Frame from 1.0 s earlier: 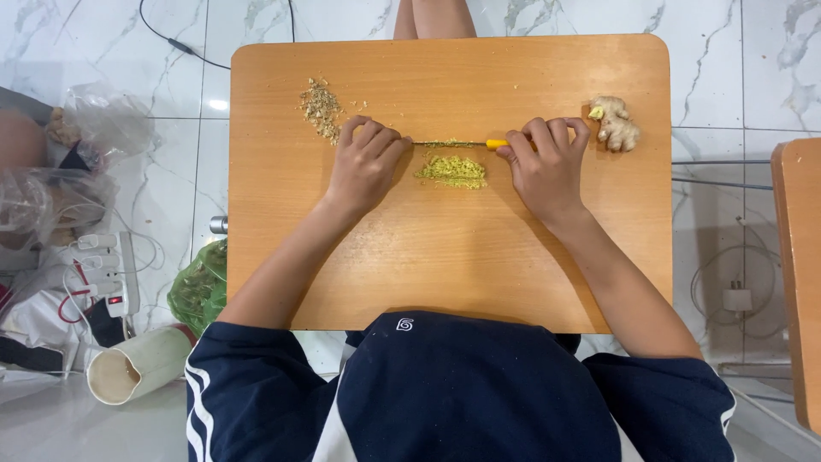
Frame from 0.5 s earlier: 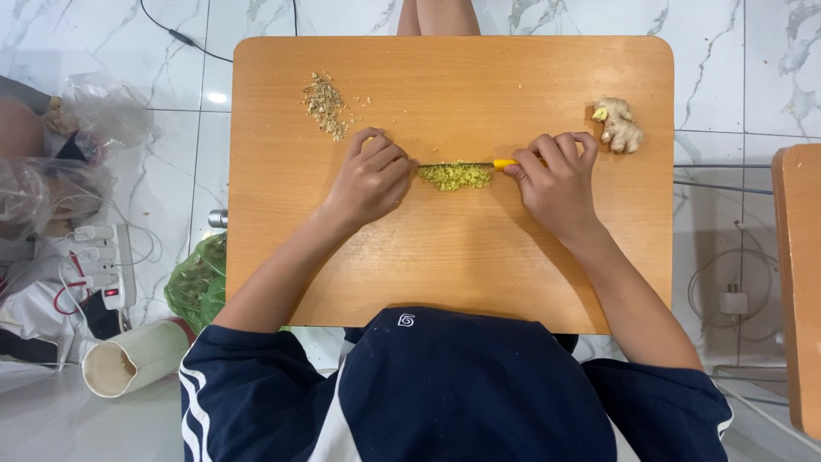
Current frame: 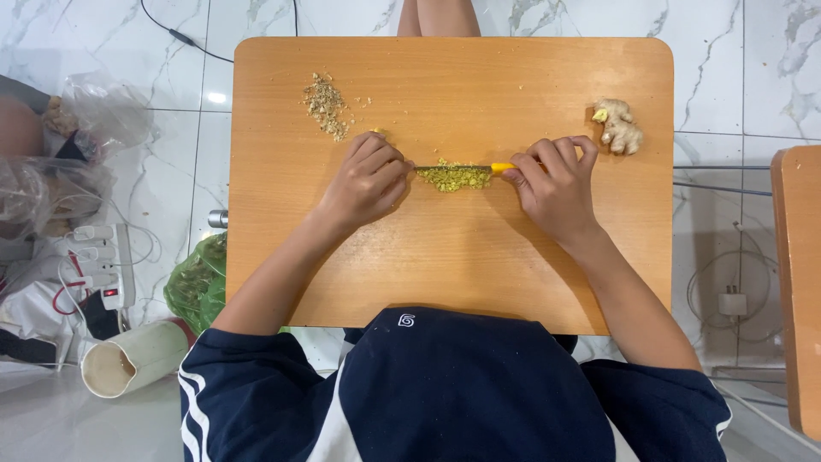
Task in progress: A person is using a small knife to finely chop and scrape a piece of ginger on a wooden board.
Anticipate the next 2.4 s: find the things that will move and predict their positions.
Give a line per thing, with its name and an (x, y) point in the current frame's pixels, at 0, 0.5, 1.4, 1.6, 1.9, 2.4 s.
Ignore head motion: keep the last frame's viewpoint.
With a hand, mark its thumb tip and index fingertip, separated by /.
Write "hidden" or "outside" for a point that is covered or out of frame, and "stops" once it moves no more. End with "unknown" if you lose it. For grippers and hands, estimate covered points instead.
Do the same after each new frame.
small knife with yellow handle: (471, 167) (468, 171) (468, 185) stops
left hand: (406, 163)/(404, 174) (404, 165)/(396, 176) (403, 185)/(397, 191) (406, 185)/(400, 191) stops
right hand: (500, 166)/(515, 162) (491, 175)/(512, 169) (498, 180)/(518, 181) (497, 177)/(515, 181) (499, 171)/(517, 178) (504, 181)/(522, 183)

